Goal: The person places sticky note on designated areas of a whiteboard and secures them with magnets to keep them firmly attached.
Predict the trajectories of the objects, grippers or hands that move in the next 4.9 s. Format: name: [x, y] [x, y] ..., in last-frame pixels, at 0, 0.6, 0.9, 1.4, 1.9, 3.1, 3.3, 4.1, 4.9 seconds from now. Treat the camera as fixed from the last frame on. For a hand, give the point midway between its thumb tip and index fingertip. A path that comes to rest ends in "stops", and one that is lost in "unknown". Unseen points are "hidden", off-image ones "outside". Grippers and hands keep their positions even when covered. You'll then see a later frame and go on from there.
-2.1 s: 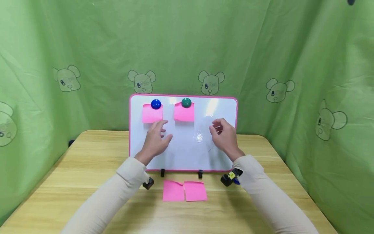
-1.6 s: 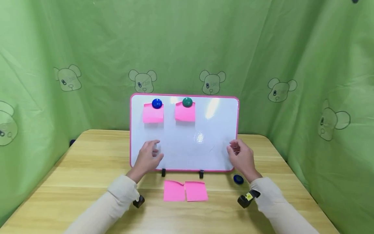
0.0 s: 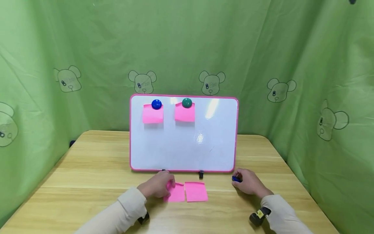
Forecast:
pink sticky note: [175, 192] [175, 189] [176, 184] [178, 170] [184, 161] [200, 146] [202, 143] [210, 130] [214, 116]
round blue magnet: [237, 178] [237, 177] [238, 176] [237, 172] [236, 166] [227, 146] [224, 142] [218, 127] [220, 110]
left hand: [181, 190] [180, 182] [181, 178] [186, 166] [192, 158] [205, 145] [207, 142] [214, 131] [217, 116]
right hand: [241, 180] [242, 178] [242, 177] [242, 172] [242, 165] [235, 146] [233, 141] [227, 125] [230, 109]

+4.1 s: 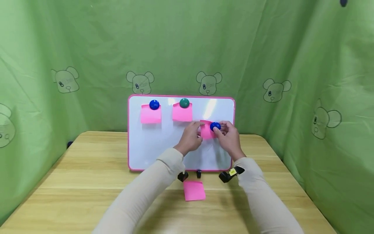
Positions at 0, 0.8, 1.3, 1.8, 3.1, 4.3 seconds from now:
pink sticky note: [207, 130] [211, 115] stops
round blue magnet: [215, 127] [217, 109] [215, 104] stops
left hand: [212, 130] [214, 116] stops
right hand: [224, 125] [227, 109] [226, 103] [226, 103] [226, 106] [226, 106]

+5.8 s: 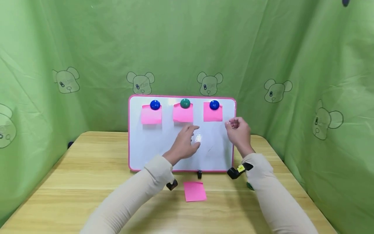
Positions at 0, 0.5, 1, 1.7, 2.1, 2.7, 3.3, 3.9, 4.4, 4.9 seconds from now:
pink sticky note: [195, 192] [195, 192] [195, 192] [195, 192] [196, 192] [196, 192] [195, 188] [187, 177] [177, 166] [170, 159]
round green magnet: [250, 186] [250, 186] [250, 186] hidden hidden hidden hidden [243, 177] [237, 163] [230, 155]
left hand: [208, 134] [202, 149] [201, 166] [200, 188] [198, 192] [198, 193] [197, 185] [192, 174] [181, 163] [171, 158]
right hand: [237, 122] [245, 138] [249, 153] [246, 171] [246, 174] [251, 180] [254, 178] [251, 170] [246, 157] [240, 150]

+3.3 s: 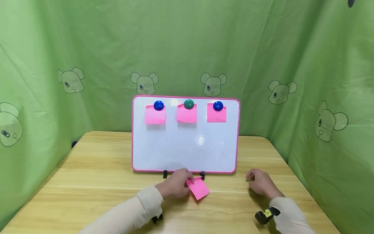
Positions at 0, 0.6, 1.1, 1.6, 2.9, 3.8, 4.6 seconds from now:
pink sticky note: [198, 189] [190, 178] [180, 166] [173, 160] [154, 150] stops
round green magnet: hidden [247, 179] [241, 164] [234, 156] [208, 144] [179, 143] [159, 143]
left hand: [200, 186] [195, 175] [184, 164] [175, 159] [159, 147] stops
right hand: [258, 180] [255, 171] [250, 159] [243, 152] [218, 142] [189, 141] [170, 142]

